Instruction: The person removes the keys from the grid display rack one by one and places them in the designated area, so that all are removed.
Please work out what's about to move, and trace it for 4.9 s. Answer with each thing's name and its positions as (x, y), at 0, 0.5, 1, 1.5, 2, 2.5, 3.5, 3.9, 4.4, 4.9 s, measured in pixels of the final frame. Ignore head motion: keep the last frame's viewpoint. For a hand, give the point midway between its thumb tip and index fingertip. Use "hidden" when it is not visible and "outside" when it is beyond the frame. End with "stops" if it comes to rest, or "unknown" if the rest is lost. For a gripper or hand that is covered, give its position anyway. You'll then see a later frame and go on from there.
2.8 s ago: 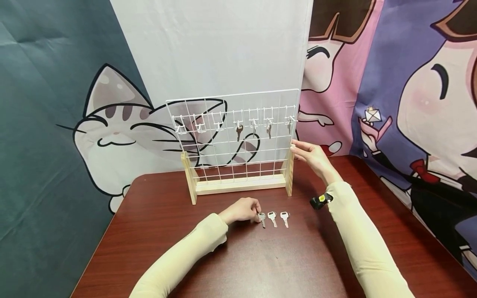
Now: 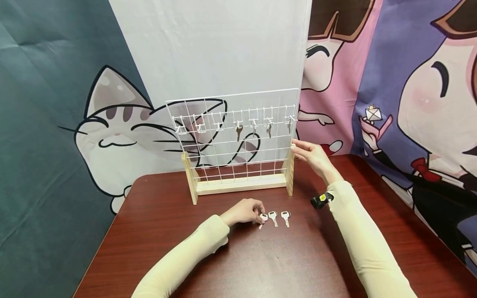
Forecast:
left hand: (263, 220) (262, 218) (260, 217) (260, 218) (260, 218) (252, 204) (238, 141) (241, 133) (238, 131) (234, 134)

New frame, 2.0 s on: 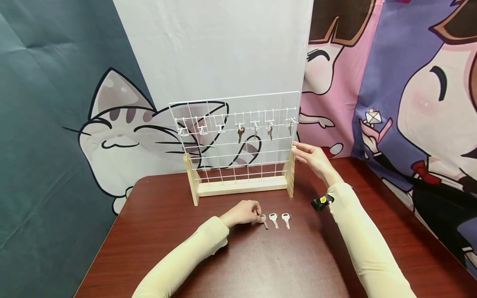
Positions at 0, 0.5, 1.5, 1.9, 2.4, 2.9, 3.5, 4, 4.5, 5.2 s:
silver metal key: (241, 133) (241, 133) (241, 133) (242, 133) (240, 136) (237, 139) (237, 154) (240, 168) (242, 176) (247, 185)
left hand: (261, 219) (253, 205) (240, 143) (242, 135) (240, 133) (236, 136) (237, 151) (240, 166) (244, 174) (247, 180)

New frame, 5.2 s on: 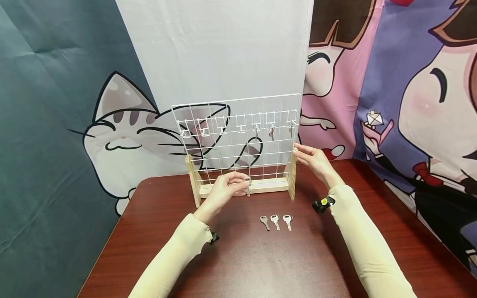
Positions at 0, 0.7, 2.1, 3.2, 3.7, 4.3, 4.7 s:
silver metal key: (248, 186) (244, 192) (252, 219) stops
left hand: (248, 181) (245, 188) (254, 219) stops

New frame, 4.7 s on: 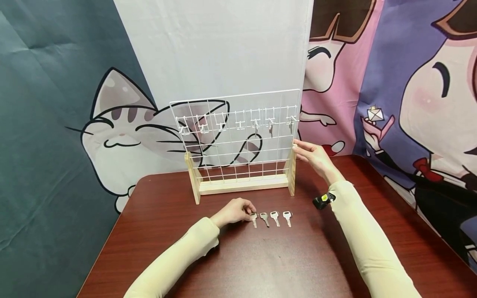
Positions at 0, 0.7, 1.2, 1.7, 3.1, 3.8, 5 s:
silver metal key: (256, 129) (256, 129) (256, 129) (256, 129) (258, 135) (253, 152) (233, 199)
left hand: (253, 217) (242, 194) (243, 159) (250, 139) (256, 133) (254, 149) (233, 198)

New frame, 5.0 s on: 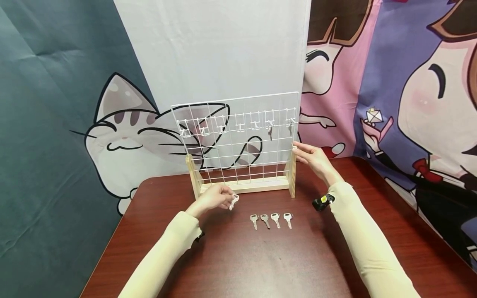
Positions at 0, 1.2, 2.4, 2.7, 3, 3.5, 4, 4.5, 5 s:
silver metal key: (234, 200) (236, 208) (238, 211) (240, 213) (242, 218) stops
left hand: (234, 200) (235, 205) (238, 209) (238, 211) (240, 216) stops

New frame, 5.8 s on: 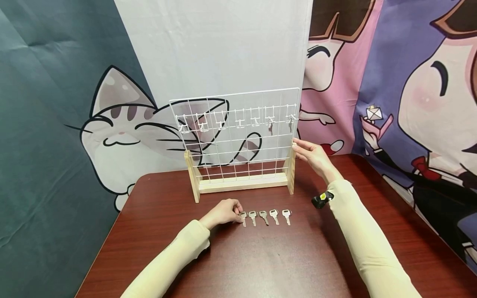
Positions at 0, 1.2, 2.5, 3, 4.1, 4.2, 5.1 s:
silver metal key: (271, 128) (271, 128) (271, 128) (270, 130) (267, 156) (264, 162) (244, 191)
left hand: (241, 218) (238, 191) (271, 129) (269, 127) (270, 149) (267, 155) (244, 186)

